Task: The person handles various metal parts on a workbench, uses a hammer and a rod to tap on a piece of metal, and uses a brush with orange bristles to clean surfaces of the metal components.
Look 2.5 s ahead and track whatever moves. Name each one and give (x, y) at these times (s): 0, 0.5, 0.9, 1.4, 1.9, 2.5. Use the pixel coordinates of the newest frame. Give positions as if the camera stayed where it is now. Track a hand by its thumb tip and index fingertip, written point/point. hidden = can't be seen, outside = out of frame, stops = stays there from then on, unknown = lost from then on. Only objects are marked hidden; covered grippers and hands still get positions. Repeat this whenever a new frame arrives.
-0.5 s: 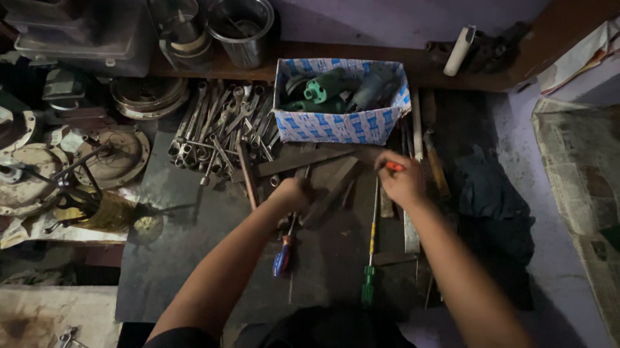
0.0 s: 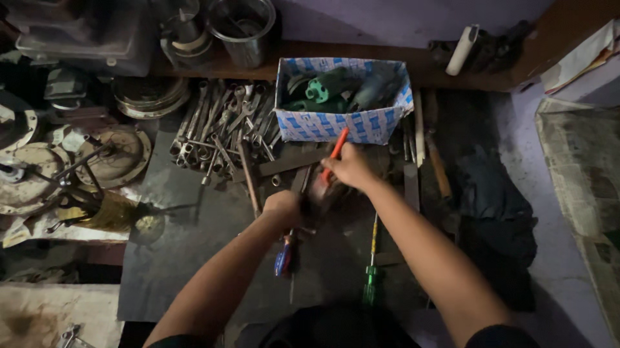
orange-handled paint brush: (330, 165) (324, 169) (397, 153) (418, 185) (381, 172) (373, 161)
flat dark metal piece: (317, 196) (318, 201) (334, 184) (350, 190) (302, 163) hidden
left hand: (307, 213)/(299, 214) (301, 223)/(297, 218) (317, 216)/(314, 213) (328, 220)/(321, 212) (289, 169)/(283, 164) (302, 137)/(299, 135)
right hand: (324, 162)/(330, 151) (320, 178)/(322, 170) (393, 155)/(396, 151) (415, 184)/(418, 181) (377, 175)/(370, 165) (372, 167)/(363, 155)

